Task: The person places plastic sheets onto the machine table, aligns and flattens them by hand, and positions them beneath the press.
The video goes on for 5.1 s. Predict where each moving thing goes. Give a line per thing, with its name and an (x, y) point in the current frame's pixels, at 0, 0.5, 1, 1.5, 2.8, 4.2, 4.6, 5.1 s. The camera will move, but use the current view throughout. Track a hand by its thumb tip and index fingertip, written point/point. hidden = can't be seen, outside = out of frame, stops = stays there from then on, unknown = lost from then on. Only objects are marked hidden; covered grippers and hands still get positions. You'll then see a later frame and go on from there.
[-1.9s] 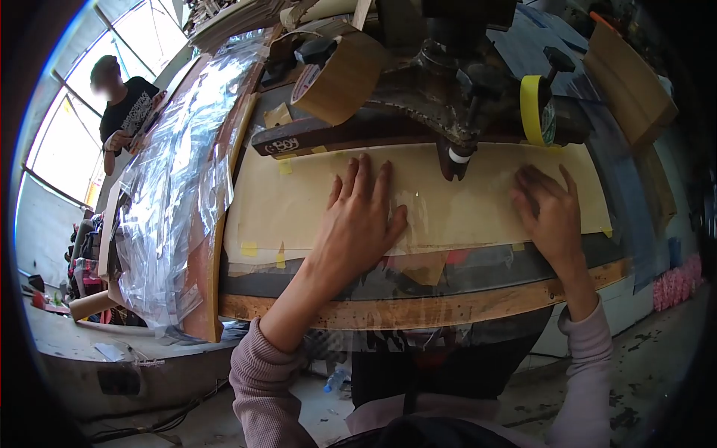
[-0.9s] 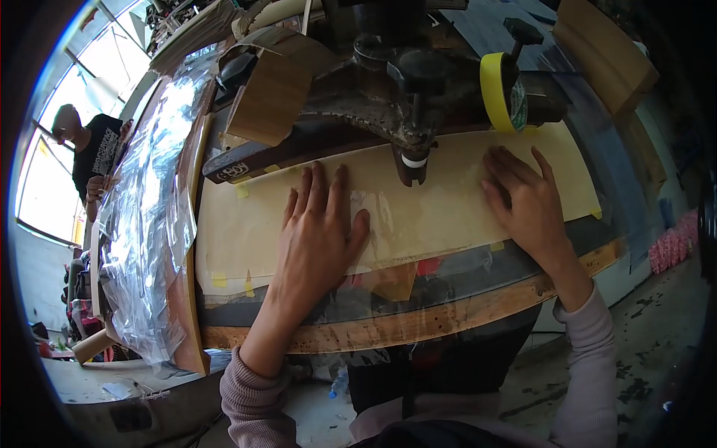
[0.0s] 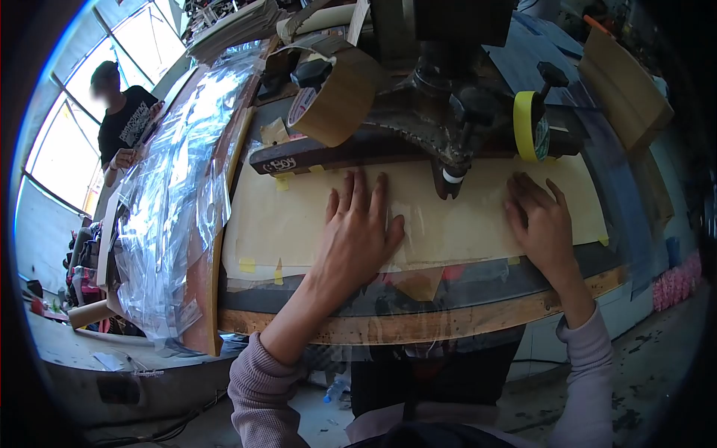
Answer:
clear plastic sheet: (450, 258) (447, 249) (448, 279) stops
left hand: (396, 216)/(376, 173) (396, 217)/(375, 175) (410, 293)/(393, 257) (429, 326)/(419, 297) (425, 332)/(424, 301) unknown
right hand: (512, 203)/(514, 183) (509, 203)/(515, 185) (508, 265)/(509, 250) (494, 315)/(499, 284) unknown

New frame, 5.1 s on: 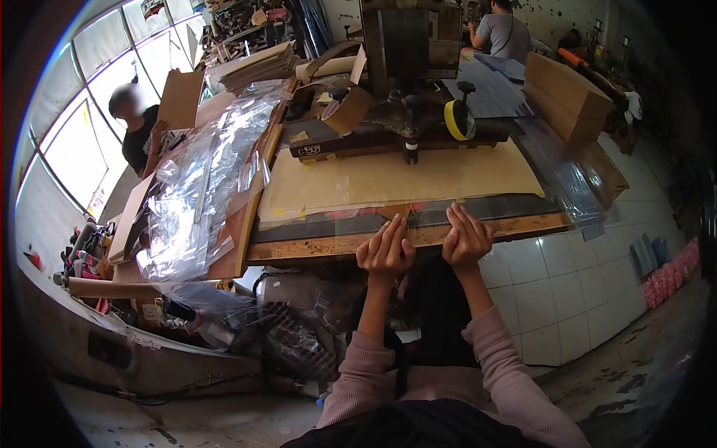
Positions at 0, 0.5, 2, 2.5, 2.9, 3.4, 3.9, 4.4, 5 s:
clear plastic sheet: (412, 199) (414, 198) (413, 188) (413, 178) (406, 180) (409, 194) stops
left hand: (402, 235)/(401, 219) (405, 237)/(401, 220) (319, 246)/(320, 231) (320, 248)/(320, 233) (321, 249)/(322, 233) (321, 247)/(321, 231) (319, 248)/(321, 231) (320, 246)/(321, 232) (332, 183)/(338, 161)
right hand: (455, 226)/(451, 209) (453, 226)/(451, 209) (425, 213)/(419, 199) (427, 192)/(422, 177) (439, 182)/(428, 166) (423, 229)/(416, 216) (425, 222)/(419, 209) (428, 216)/(422, 204) (427, 202)/(424, 189)

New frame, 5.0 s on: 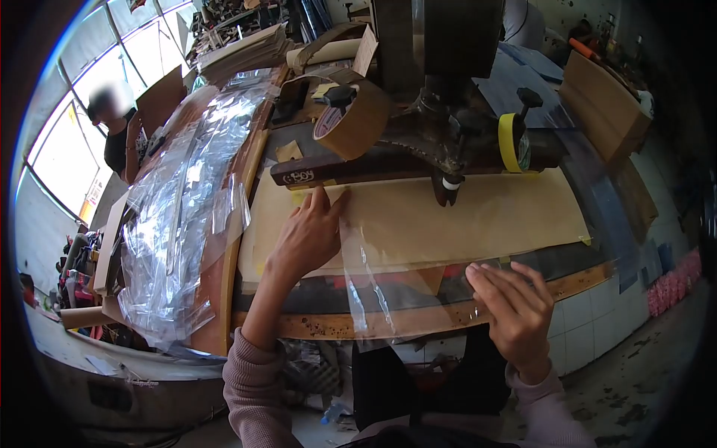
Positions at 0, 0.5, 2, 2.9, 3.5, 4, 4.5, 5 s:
clear plastic sheet: (443, 263) (437, 266) (467, 262) (465, 260) (473, 261) (479, 253) stops
left hand: (333, 227)/(340, 193) (325, 231)/(343, 185) (421, 259)/(413, 208) (426, 245)/(428, 198) (453, 264)/(464, 216) (483, 244)/(490, 196) stops
right hand: (474, 290)/(472, 271) (465, 298)/(465, 279) (477, 288)/(476, 267) (479, 282)/(476, 262) (522, 262)/(516, 243) (527, 212)/(520, 200) (525, 212)/(518, 199) (521, 216)/(512, 195)

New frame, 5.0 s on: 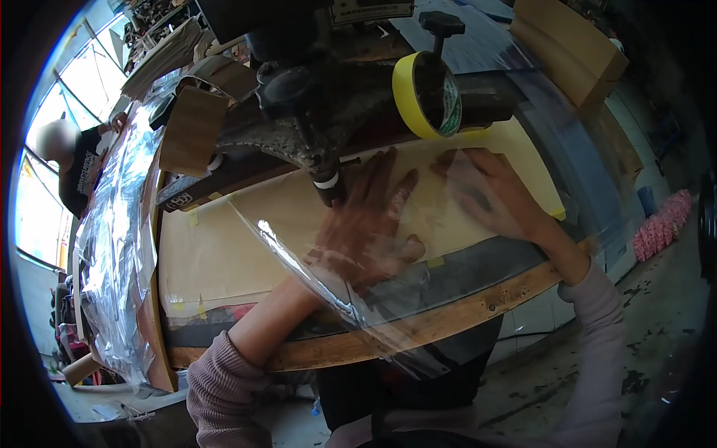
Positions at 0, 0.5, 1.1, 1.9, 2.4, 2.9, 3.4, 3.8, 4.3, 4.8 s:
clear plastic sheet: (398, 258) (395, 260) (399, 261) (387, 264) (377, 258) (346, 254) (356, 263) (354, 265) (354, 265) (350, 259)
left hand: (414, 242)/(408, 173) (414, 240)/(408, 171) (409, 236)/(409, 172) (383, 243)/(363, 182) (377, 265)/(354, 201) (234, 265)/(177, 233) (244, 258)/(256, 229) (244, 266)/(259, 238) (242, 267)/(259, 239) (239, 264)/(258, 236)
right hand: (461, 195)/(443, 167) (446, 197)/(426, 153) (443, 195)/(423, 156) (440, 192)/(444, 153) (437, 191)/(435, 156) (438, 185)/(431, 160) (454, 181)/(433, 161) stops

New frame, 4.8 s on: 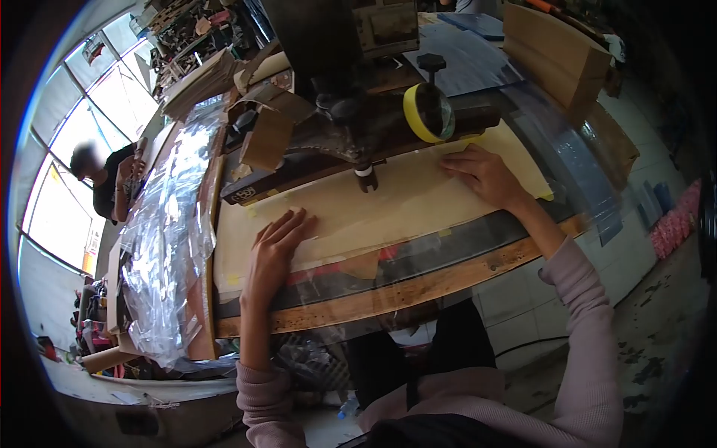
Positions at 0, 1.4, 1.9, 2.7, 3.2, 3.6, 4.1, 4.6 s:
clear plastic sheet: (381, 244) (394, 268) (377, 255) (423, 308) (586, 169) (571, 158) stops
left hand: (293, 241)/(311, 218) (314, 265)/(296, 246) (225, 275)/(177, 248) (266, 281)/(246, 260) (261, 280)/(260, 271) (262, 282)/(262, 275) (260, 280)/(260, 273) (259, 276)/(259, 270)
right hand: (456, 175)/(441, 162) (468, 212)/(469, 203) (544, 202)/(539, 192) (505, 303)/(501, 297) (619, 204)/(615, 206) (625, 200)/(632, 214) (476, 91)/(468, 78) (473, 87)/(470, 83)

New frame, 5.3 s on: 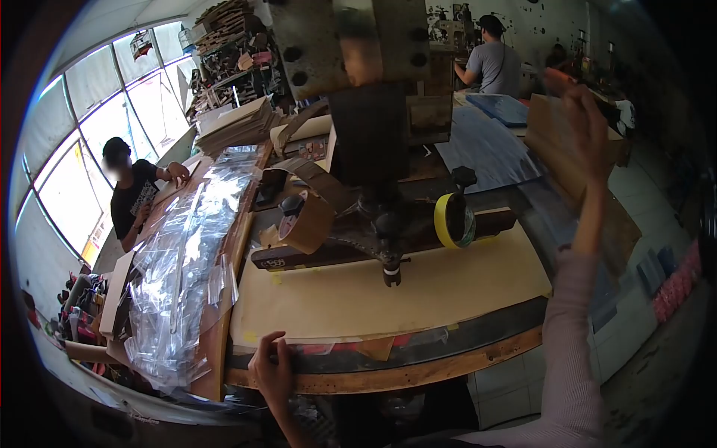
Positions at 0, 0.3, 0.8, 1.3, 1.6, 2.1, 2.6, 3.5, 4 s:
clear plastic sheet: (543, 140) (441, 372) (365, 405) (382, 389) (384, 370) (389, 363) (387, 360) stops
left hand: (281, 340)/(280, 334) (289, 350)/(286, 342) (372, 415)/(365, 374) (345, 377)/(323, 344) (340, 369)/(320, 338) (336, 362)/(320, 330) (335, 357)/(318, 327) stops
right hand: (567, 99)/(558, 98) (449, 426)/(462, 417) outside (447, 441)/(449, 393) (453, 361)/(470, 316) (445, 357)/(469, 310) (445, 350)/(466, 307) (445, 346)/(466, 306) (449, 337)/(466, 306)

